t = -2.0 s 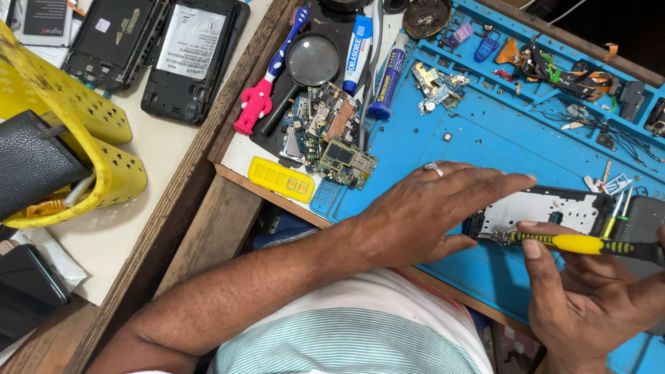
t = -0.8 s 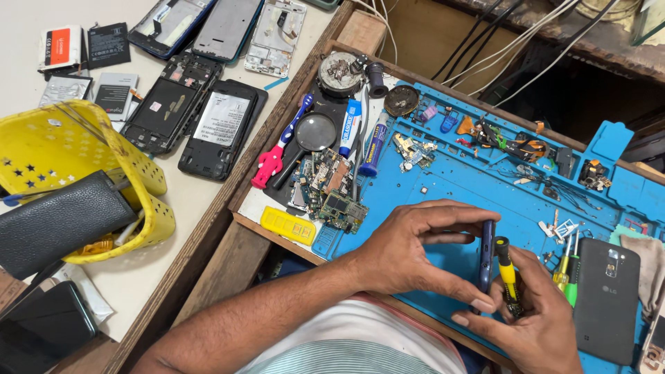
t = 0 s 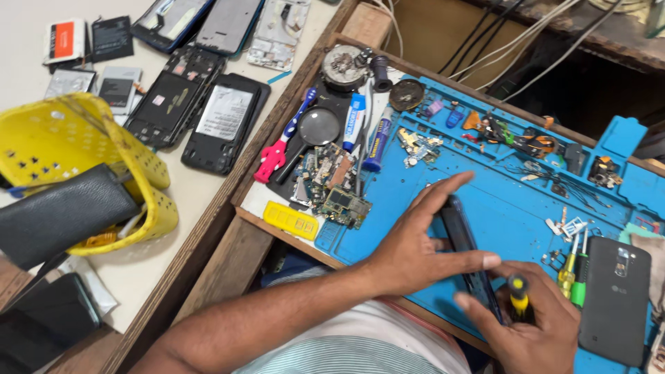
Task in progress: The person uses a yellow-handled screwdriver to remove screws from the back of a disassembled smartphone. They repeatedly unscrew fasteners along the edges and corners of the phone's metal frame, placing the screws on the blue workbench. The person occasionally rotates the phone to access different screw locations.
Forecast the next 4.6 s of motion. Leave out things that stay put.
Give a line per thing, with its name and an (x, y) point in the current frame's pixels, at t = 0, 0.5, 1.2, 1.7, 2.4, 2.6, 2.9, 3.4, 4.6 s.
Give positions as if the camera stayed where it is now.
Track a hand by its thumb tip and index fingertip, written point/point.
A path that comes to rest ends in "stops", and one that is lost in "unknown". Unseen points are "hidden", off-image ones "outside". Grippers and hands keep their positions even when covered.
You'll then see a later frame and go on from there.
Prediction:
black smartphone frame with silver metal plate: (471, 260) (471, 254) (480, 300) (481, 304) (471, 305) (470, 301) (458, 258) (469, 252) (500, 294)
yellow and black screwdriver: (519, 300) (518, 290) (565, 298) (553, 296) (533, 292) (545, 295) (526, 278) (531, 274) (586, 270)
left hand: (487, 265)/(471, 176) (488, 248)/(490, 194) (525, 285)/(537, 250) (503, 332)/(516, 258) (499, 321)/(479, 256) (498, 315)/(485, 248) (499, 244)/(463, 192) (474, 199)/(486, 182) (445, 245)/(456, 253)
right hand: (470, 302)/(499, 283) (490, 286)/(502, 265) (538, 285)/(540, 261) (525, 294)/(522, 258) (503, 301)/(502, 258) (508, 303)/(512, 262) (492, 289)/(499, 250) (498, 286)/(500, 249) (564, 270)/(544, 261)

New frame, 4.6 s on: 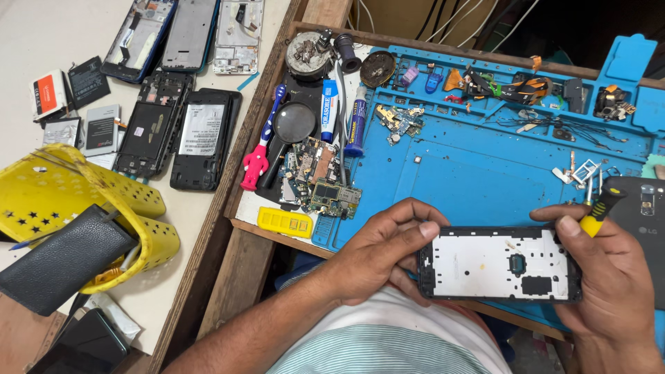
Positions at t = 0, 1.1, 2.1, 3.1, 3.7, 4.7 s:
black smartphone frame with silver metal plate: (499, 264) (482, 270) (462, 228) stops
yellow and black screwdriver: (592, 222) (587, 232) (581, 196) (560, 194) (545, 192) (544, 184)
left hand: (428, 225)/(445, 229) (458, 256)/(457, 252) (447, 270)/(459, 198) stops
right hand: (568, 226)/(546, 220) (566, 235)/(542, 231) (557, 190)/(608, 158) (542, 197)/(596, 171) (528, 203)/(581, 177) (505, 198)/(585, 159)

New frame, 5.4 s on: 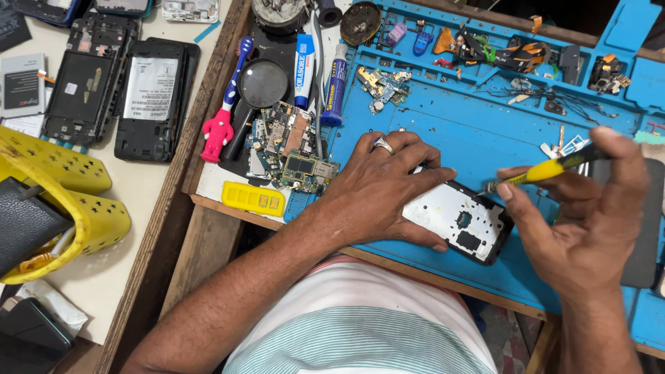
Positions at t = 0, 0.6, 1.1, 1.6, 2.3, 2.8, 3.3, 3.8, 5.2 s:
yellow and black screwdriver: (547, 170) (547, 181) (551, 175) (544, 179) (578, 170) (557, 170) (547, 169) (554, 167) (567, 167)
left hand: (439, 260)/(449, 179) (425, 260)/(448, 176) (427, 255)/(445, 176) (425, 256)/(442, 176) (428, 253)/(445, 175) stops
right hand: (508, 188)/(597, 144) (502, 192)/(596, 151) (514, 189)/(606, 156) (517, 194)/(593, 153) (535, 186)/(619, 147) (529, 182)/(614, 147) (517, 183)/(596, 144) (518, 185)/(606, 143) (532, 182)/(622, 139)

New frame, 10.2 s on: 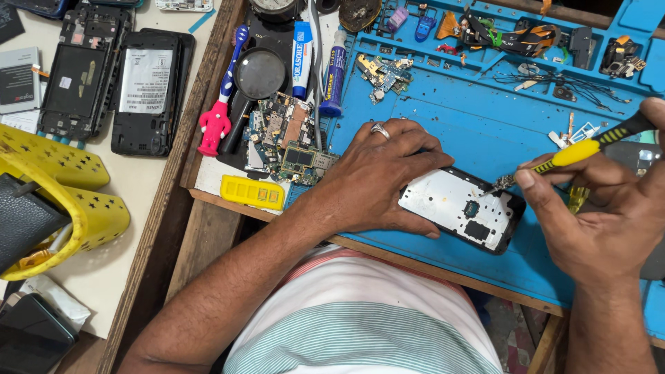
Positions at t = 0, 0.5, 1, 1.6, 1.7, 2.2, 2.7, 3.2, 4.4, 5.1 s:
yellow and black screwdriver: (575, 154) (566, 157) (566, 157) (563, 158) (559, 158) (572, 159) (570, 159) stops
right hand: (535, 172)/(632, 123) (528, 176)/(623, 130) (529, 176)/(626, 131) (525, 176)/(619, 134) (522, 176)/(616, 131) (533, 175)/(630, 132) (531, 175)/(634, 131) (529, 176)/(626, 131) (529, 174)/(623, 134) (529, 174)/(627, 130)

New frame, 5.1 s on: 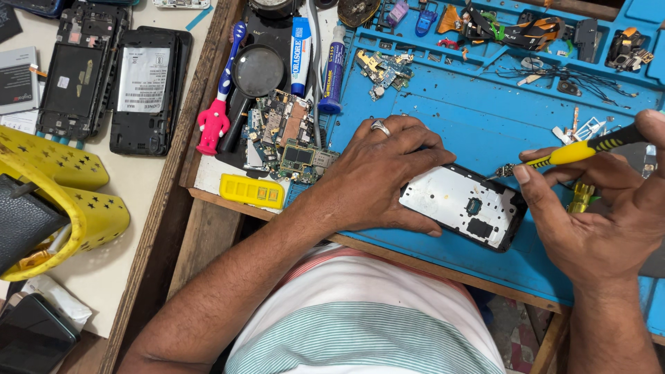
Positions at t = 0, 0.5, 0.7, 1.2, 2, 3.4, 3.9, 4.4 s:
yellow and black screwdriver: (570, 154) (572, 154) (577, 153) (575, 156) (583, 149) (576, 151) (569, 154) (564, 156)

